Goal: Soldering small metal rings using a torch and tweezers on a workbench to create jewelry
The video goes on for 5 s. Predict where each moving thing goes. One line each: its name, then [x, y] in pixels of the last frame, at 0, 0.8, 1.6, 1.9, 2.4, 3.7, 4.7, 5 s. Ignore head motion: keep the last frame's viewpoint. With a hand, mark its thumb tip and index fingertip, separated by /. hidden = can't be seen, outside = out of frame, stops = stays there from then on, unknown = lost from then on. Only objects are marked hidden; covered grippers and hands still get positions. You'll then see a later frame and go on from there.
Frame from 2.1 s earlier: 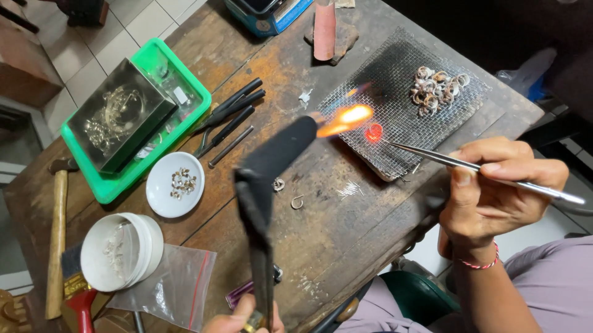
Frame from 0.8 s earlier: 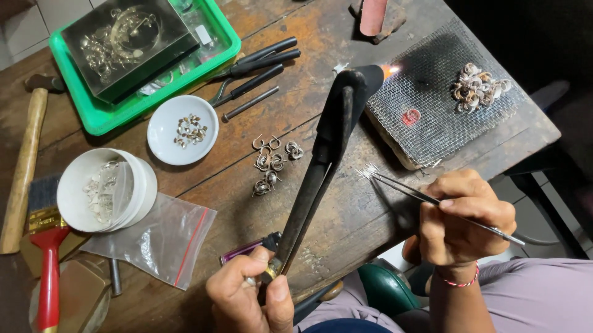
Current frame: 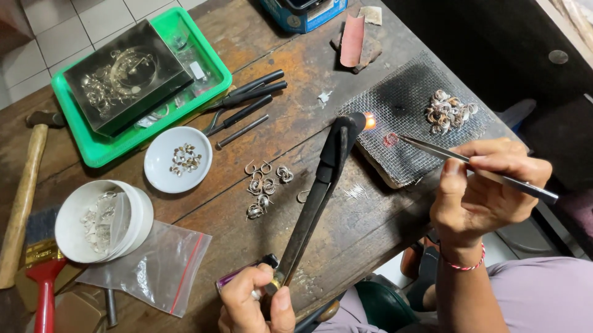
black gas soldering torch: [321, 192] [313, 197] [301, 195] [307, 194] [321, 192] [326, 201] [297, 200] [300, 202]
long steel tweezers: [476, 166] [506, 157] [560, 118] [563, 128] [379, 214] [425, 194] [494, 155] [492, 154]
small silver ring: [391, 140] [407, 134] [462, 96] hidden hidden hidden hidden hidden
small silver ring: [303, 196] [303, 196] [303, 196] [303, 196] [303, 196] [303, 196] [398, 135] [398, 135]
left hand: [280, 289]/[262, 276] [278, 290]/[259, 274] [269, 284]/[262, 284] [273, 289]/[254, 276] [280, 294]/[266, 276] [285, 294]/[270, 278] [273, 294]/[249, 282] [273, 294]/[251, 283]
right hand: [459, 158]/[479, 165] [493, 148]/[519, 157] [546, 108]/[561, 117] [550, 117]/[567, 126] [354, 214]/[361, 209] [435, 226]/[425, 210] [477, 150]/[506, 153] [473, 149]/[504, 153]

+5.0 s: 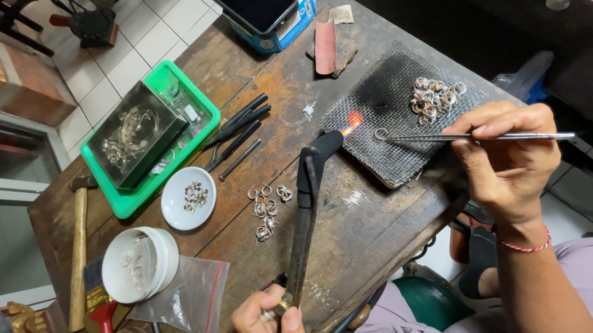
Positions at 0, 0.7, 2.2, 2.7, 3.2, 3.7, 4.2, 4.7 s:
black gas soldering torch: [305, 215] [318, 216] [305, 213] [318, 214] [310, 220] [306, 215] [317, 215] [323, 216]
long steel tweezers: [478, 137] [472, 158] [481, 155] [466, 167] [485, 152] [480, 152] [478, 159] [501, 143]
left hand: [291, 308]/[271, 301] [296, 310]/[278, 297] [291, 310]/[270, 298] [295, 310]/[278, 296] [292, 313]/[272, 304] [290, 312]/[271, 303] [296, 312]/[277, 297] [298, 310]/[282, 296]
right hand: [457, 135]/[490, 134] [451, 157]/[482, 155] [460, 150]/[491, 153] [442, 158]/[472, 164] [468, 149]/[502, 148] [458, 150]/[492, 150] [456, 155]/[489, 156] [490, 140]/[521, 144]

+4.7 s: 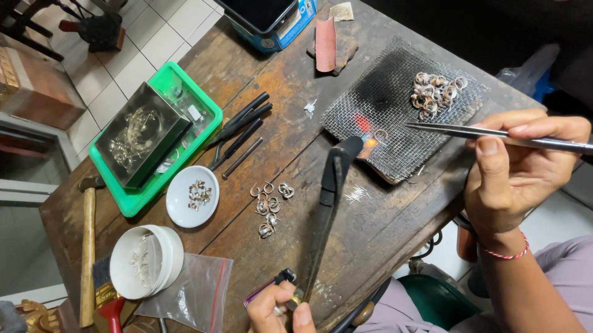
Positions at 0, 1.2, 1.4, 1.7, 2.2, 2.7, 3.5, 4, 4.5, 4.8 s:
black gas soldering torch: [324, 213] [315, 215] [325, 214] [295, 213] [321, 215] [337, 222] [316, 213] [337, 216] stops
long steel tweezers: [500, 137] [467, 147] [464, 146] [485, 157] [471, 157] [482, 155] [478, 152] [479, 154] stops
left hand: [299, 306]/[284, 292] [295, 308]/[279, 298] [299, 309]/[287, 295] [287, 310]/[270, 298] [296, 309]/[286, 298] [304, 312]/[291, 303] [294, 311]/[278, 298] [302, 309]/[290, 298] unknown
right hand: [489, 134]/[521, 138] [444, 145]/[476, 147] [444, 144]/[475, 145] [463, 155]/[495, 153] [449, 155]/[481, 153] [460, 153]/[492, 151] [457, 146]/[494, 150] [457, 148]/[493, 151] [457, 149]/[490, 153] [455, 151]/[487, 154]

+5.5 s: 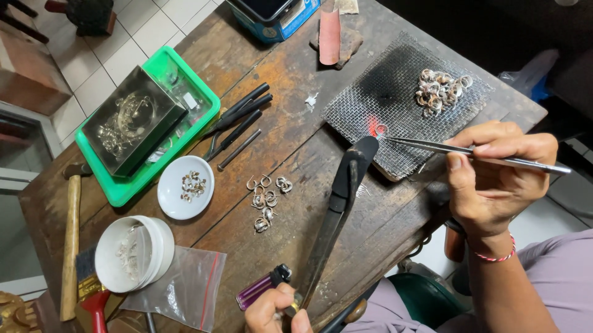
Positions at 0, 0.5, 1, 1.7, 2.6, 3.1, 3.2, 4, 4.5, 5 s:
left hand: [299, 309]/[284, 298] [297, 309]/[285, 298] [304, 305]/[290, 297] [302, 305]/[290, 296] [300, 310]/[290, 300] [297, 307]/[289, 296] [299, 306]/[288, 295] [294, 307]/[284, 315] [304, 308]/[288, 301] [300, 305]/[286, 299]

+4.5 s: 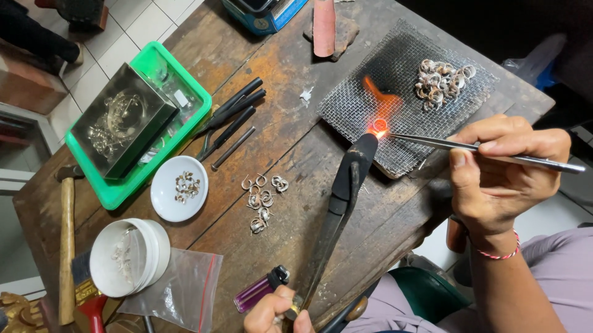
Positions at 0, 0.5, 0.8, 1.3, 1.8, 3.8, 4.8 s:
black gas soldering torch: [335, 219] [333, 218] [334, 221] [245, 223] [277, 210] hidden hidden
long steel tweezers: [485, 152] [485, 153] [485, 154] [455, 192] [414, 219] [493, 136] [579, 98]
left hand: [302, 310]/[286, 303] [299, 307]/[284, 301] [302, 309]/[288, 310] [242, 317]/[274, 321] [263, 326]/[243, 321] unknown
right hand: [459, 146]/[494, 149] [459, 147]/[494, 151] [460, 146]/[495, 151] [438, 188]/[470, 193] [397, 219]/[415, 223] [468, 127]/[506, 136] [572, 92]/outside

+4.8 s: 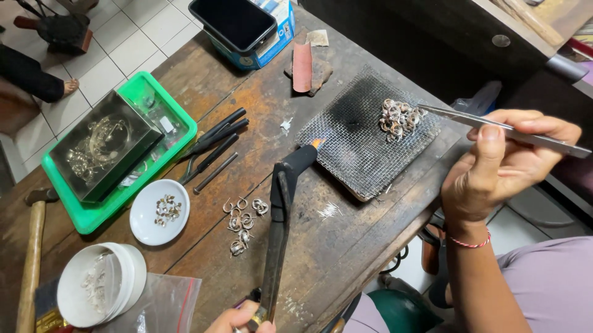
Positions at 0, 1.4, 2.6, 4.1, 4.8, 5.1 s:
black gas soldering torch: hidden [298, 215] [302, 236] [309, 229] [318, 228] [312, 228]
long steel tweezers: [503, 130] [517, 124] [321, 235] [442, 162] [439, 166] [429, 167]
right hand: [498, 125]/[527, 128] [513, 120]/[534, 125] [314, 237]/[314, 233] [422, 155]/[440, 158] [420, 161]/[445, 161] [415, 164]/[441, 164]

